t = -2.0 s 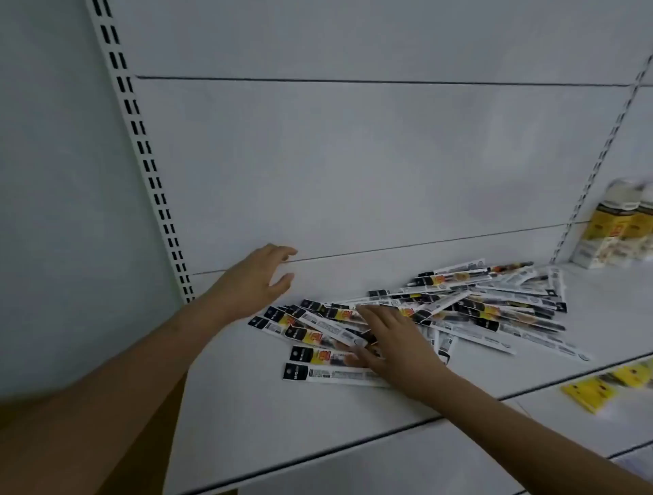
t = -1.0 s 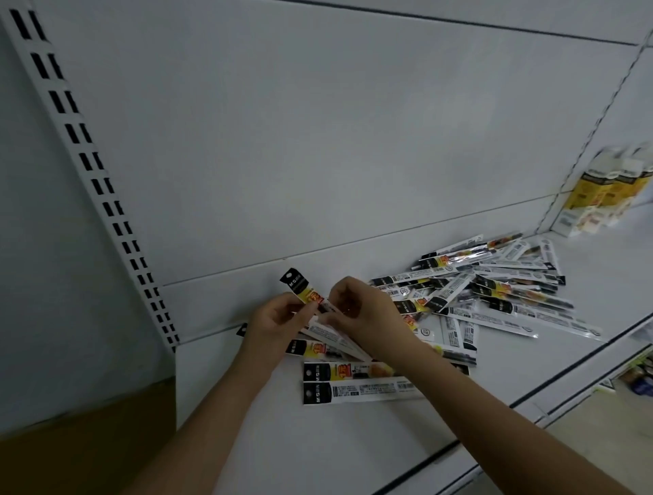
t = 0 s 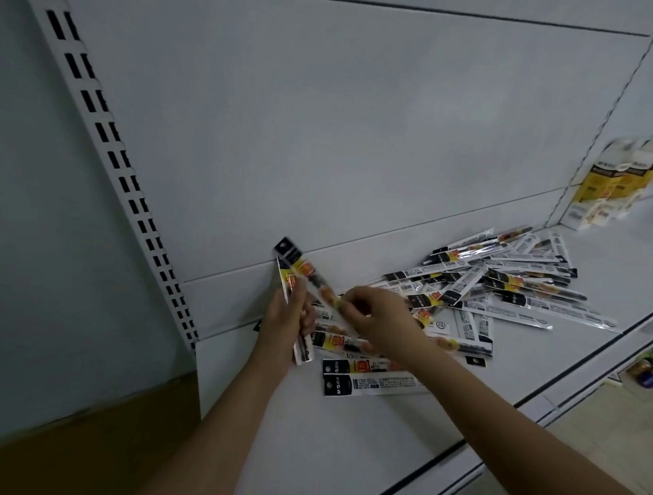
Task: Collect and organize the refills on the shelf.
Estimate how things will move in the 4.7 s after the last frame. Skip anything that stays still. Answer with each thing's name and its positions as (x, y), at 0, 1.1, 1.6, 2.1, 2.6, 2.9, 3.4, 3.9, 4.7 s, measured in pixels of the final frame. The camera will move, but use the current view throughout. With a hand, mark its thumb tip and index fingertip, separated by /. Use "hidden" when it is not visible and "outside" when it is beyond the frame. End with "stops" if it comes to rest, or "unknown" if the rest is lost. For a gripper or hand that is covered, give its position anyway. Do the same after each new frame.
bunch of packaged pen refills: (294, 306) (273, 326) (284, 300) (261, 279) (276, 324) (298, 335) (359, 337) (372, 334) (365, 339)
left hand: (306, 278)/(315, 286) (284, 312)/(290, 305) (310, 276)/(311, 283) (285, 250)/(283, 261) (298, 293)/(291, 306) (318, 311)/(315, 316) (373, 314)/(375, 312) (381, 310)/(380, 307) (375, 309)/(374, 315)
right hand: (339, 302)/(336, 310) (351, 328)/(353, 318) (328, 319)/(329, 313) (326, 311)/(319, 301) (362, 378)/(362, 306) (356, 309)/(390, 272) (450, 307)/(446, 273) (435, 307)/(413, 279) (394, 265)/(392, 259)

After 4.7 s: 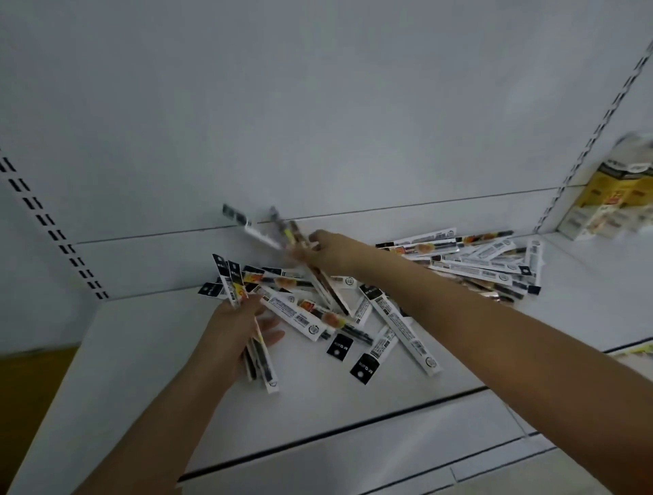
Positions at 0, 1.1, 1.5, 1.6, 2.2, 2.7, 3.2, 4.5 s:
bunch of packaged pen refills: (247, 324) (244, 328) (219, 328) (220, 328) (244, 322) (246, 323) (253, 328) (301, 311)
left hand: (264, 294)/(268, 301) (260, 298)/(265, 307) (240, 300)/(244, 308) (240, 300)/(245, 307) (256, 298)/(258, 297) (255, 298)/(259, 300) (255, 300)/(265, 304) (322, 295)/(263, 268)
right hand: (286, 251)/(307, 247) (368, 336)/(360, 316) (358, 277)/(367, 279) (336, 256)/(336, 255) (298, 315)/(328, 319) (351, 284)/(353, 279) (376, 298)/(370, 281) (462, 317)/(465, 285)

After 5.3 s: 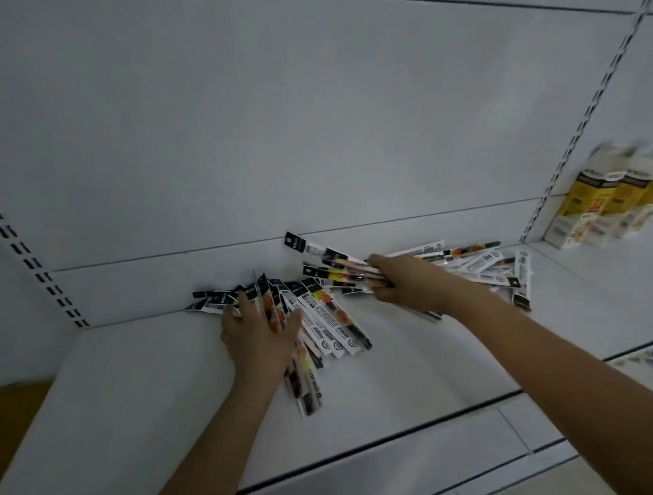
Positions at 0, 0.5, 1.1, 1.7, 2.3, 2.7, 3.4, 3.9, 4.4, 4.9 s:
bunch of packaged pen refills: (286, 332) (267, 348) (263, 354) (273, 355) (279, 349) (301, 337) (327, 340) (348, 329) (351, 330) (363, 324)
left hand: (297, 306)/(238, 289) (264, 317)/(233, 308) (260, 322)/(205, 304) (265, 318)/(218, 295) (282, 318)/(234, 293) (302, 315)/(249, 297) (326, 321)/(279, 300) (322, 314)/(276, 302) (317, 311)/(279, 301) (332, 310)/(283, 301)
right hand: (374, 292)/(375, 279) (269, 336)/(297, 300) (290, 289)/(281, 282) (351, 345)/(353, 338) (398, 294)/(408, 253) (395, 284)/(402, 269) (395, 290)/(395, 273) (399, 278)/(390, 246) (397, 256)/(396, 258) (462, 266)/(455, 256)

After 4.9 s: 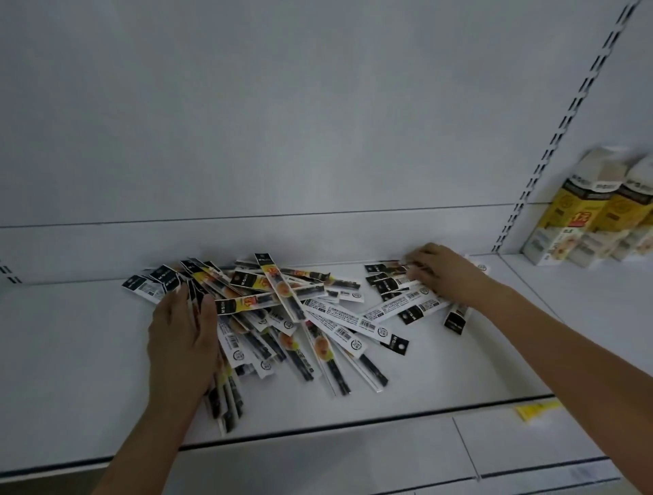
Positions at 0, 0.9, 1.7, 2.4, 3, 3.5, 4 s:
bunch of packaged pen refills: (260, 318) (272, 311) (279, 313) (277, 314) (279, 310) (282, 310) (289, 306)
left hand: (210, 300)/(184, 284) (248, 301)/(212, 281) (243, 304)/(210, 284) (243, 304)/(212, 284) (242, 304)/(212, 284) (242, 304)/(212, 285) (240, 303)/(204, 282)
right hand: (407, 271)/(407, 260) (414, 253)/(406, 254) (484, 326)/(447, 249) (430, 302)/(410, 268) (437, 309)/(441, 297) (504, 281)/(503, 281) (320, 267)/(334, 233)

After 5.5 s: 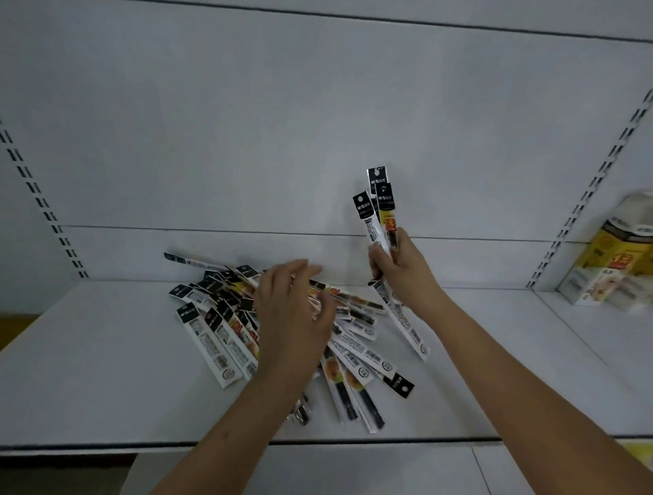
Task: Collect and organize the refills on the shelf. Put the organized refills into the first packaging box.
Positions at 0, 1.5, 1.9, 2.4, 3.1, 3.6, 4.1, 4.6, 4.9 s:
bunch of packaged pen refills: (286, 332) (273, 323) stops
small bundle of packaged pen refills: (386, 245) (414, 273) (445, 258) outside outside outside outside outside outside
yellow and white refill box: (606, 252) (606, 252) (606, 252) (606, 252) (628, 258) (625, 258) (636, 255) (629, 258) (636, 258)
left hand: (326, 290)/(320, 266) (426, 264)/(419, 257) (453, 254)/(454, 261) (607, 260)/(602, 253) (647, 230)/outside (650, 235)/(646, 222) outside/(649, 196) outside/(646, 217) outside/(652, 217)
right hand: (371, 245)/(375, 246) (393, 300)/(405, 286) (419, 290)/(442, 271) outside outside outside outside outside outside

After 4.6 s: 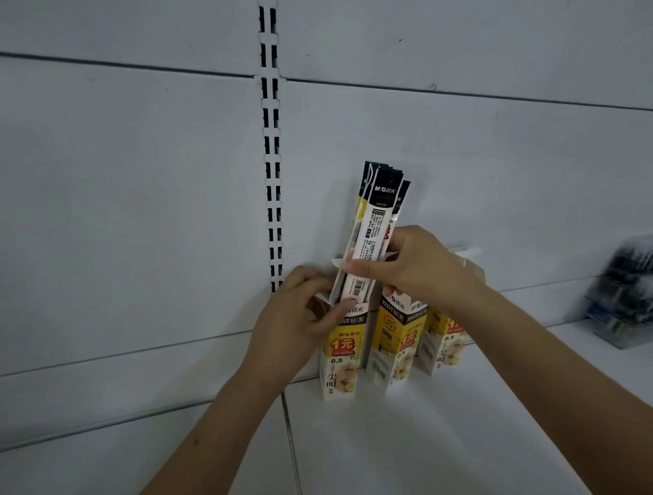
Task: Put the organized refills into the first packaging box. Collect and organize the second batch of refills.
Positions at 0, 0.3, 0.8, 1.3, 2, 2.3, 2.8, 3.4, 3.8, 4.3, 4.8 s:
small bundle of packaged pen refills: (368, 240) (364, 242) (368, 273) (368, 303) (363, 331) (363, 324) (364, 313) (364, 313) (364, 313) hidden hidden
yellow and white refill box: (344, 342) (346, 343) (347, 346) (347, 350) (351, 347) (355, 340) (357, 344) (357, 338) (357, 338) hidden hidden
left hand: (354, 302)/(346, 289) (347, 292)/(352, 288) (361, 313)/(359, 298) (364, 333)/(357, 299) (364, 365)/(336, 278) (366, 360)/(351, 308) (365, 360)/(344, 302) (329, 374)/(308, 333) outside/(146, 464) outside outside
right hand: (345, 261)/(349, 258) (340, 274)/(347, 254) (354, 263)/(362, 250) (351, 305)/(353, 298) (368, 340)/(351, 316) (375, 338)/(363, 334) (388, 304)/(380, 299) (365, 260)/(353, 238) (58, 342)/(59, 290) outside outside

